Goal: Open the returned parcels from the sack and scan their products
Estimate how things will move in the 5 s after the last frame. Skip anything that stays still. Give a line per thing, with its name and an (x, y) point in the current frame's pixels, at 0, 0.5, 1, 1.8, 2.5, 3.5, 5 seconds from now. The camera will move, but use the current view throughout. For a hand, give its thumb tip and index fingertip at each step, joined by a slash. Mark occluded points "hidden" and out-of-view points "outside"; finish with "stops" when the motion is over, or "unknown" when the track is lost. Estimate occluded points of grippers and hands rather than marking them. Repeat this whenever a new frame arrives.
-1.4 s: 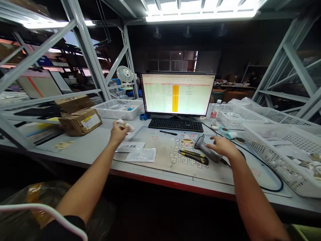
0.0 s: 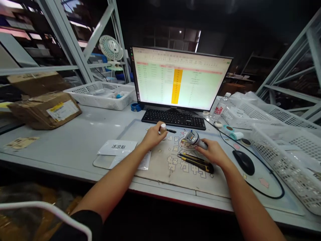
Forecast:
gray barcode scanner: (194, 140) (197, 139) (195, 151) (193, 150) (182, 158) (201, 143) (201, 143)
white flat sachet: (143, 161) (140, 161) (160, 166) (156, 170) (152, 169) (117, 140) (113, 142)
black computer mouse: (244, 162) (244, 162) (244, 162) (244, 162) (244, 162) (238, 157) (241, 157)
left hand: (167, 132)/(165, 127) (144, 159)/(141, 152) (170, 183)/(166, 164) (167, 176)/(163, 169) (169, 184)/(164, 177) (121, 148)/(122, 139) (184, 129)/(187, 130)
right hand: (196, 146)/(198, 145) (197, 144)/(202, 146) (198, 162)/(198, 159) (195, 159)/(193, 152) (185, 167)/(186, 164) (234, 157)/(238, 147) (239, 158)/(239, 151)

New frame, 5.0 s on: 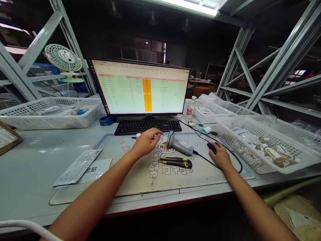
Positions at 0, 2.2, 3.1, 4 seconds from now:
white flat sachet: (79, 167) (79, 167) (82, 162) (234, 95)
white flat sachet with large characters: (95, 170) (95, 170) (98, 166) (224, 90)
right hand: (211, 149)/(210, 143) (209, 151)/(207, 144) (209, 149)/(211, 142) (223, 100)/(222, 106)

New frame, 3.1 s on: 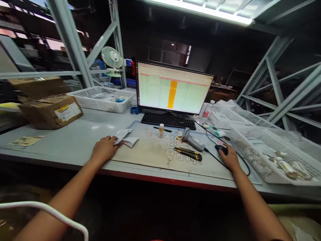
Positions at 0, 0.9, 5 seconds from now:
white flat sachet: (121, 136) (253, 103) hidden
white flat sachet with large characters: (130, 141) (244, 98) hidden
left hand: (121, 141)/(116, 140) (158, 113)/(152, 110) unknown
right hand: (220, 149)/(222, 144) (241, 107)/(239, 112) unknown

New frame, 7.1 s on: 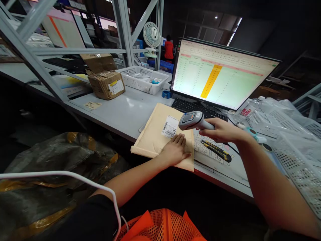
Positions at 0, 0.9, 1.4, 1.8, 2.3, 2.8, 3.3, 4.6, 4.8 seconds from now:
gray barcode scanner: (195, 122) (230, 143) stops
cream padded mailer: (165, 136) (165, 135) (165, 135) (165, 135) (152, 95) (176, 153) (195, 205) outside outside
yellow and black utility knife: (217, 151) (217, 151) (217, 151) (217, 151) (214, 138) (279, 121) outside outside (217, 238)
left hand: (191, 153)/(186, 139) (157, 154)/(171, 139) (158, 153)/(171, 139) (155, 151)/(170, 140) (133, 87)/(134, 94) (184, 122)/(175, 118) (162, 210)/(161, 187) (193, 240)/(189, 227) outside
right hand: (199, 134)/(199, 132) (229, 128)/(232, 126) (211, 122)/(214, 122) (210, 125)/(208, 121) (213, 139)/(212, 137) (249, 114)/(241, 112) (256, 235)/(260, 232) outside/(220, 240) (211, 237)/(216, 228)

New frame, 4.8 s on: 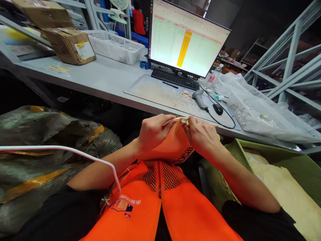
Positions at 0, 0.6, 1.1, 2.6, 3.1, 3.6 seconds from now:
cream padded mailer: (173, 142) (167, 133) (171, 128) (148, 142) (148, 143) (153, 137)
yellow and black utility knife: (187, 123) (201, 127) (191, 118) (192, 111) stops
left hand: (176, 120)/(176, 119) (162, 120)/(163, 120) (165, 129)/(167, 129) (166, 123)/(158, 129) (165, 123)/(158, 130) (164, 117)/(158, 118)
right hand: (184, 126)/(187, 125) (197, 129)/(202, 130) (185, 119)/(190, 117) (167, 128)/(165, 122) (170, 133)/(166, 136) (160, 141)/(160, 133)

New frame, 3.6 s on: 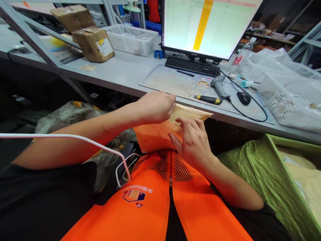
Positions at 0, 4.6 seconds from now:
black computer mouse: (244, 98) (238, 81)
left hand: (176, 107)/(170, 108) (159, 55)/(166, 48)
right hand: (170, 132)/(171, 124) (237, 88)/(240, 87)

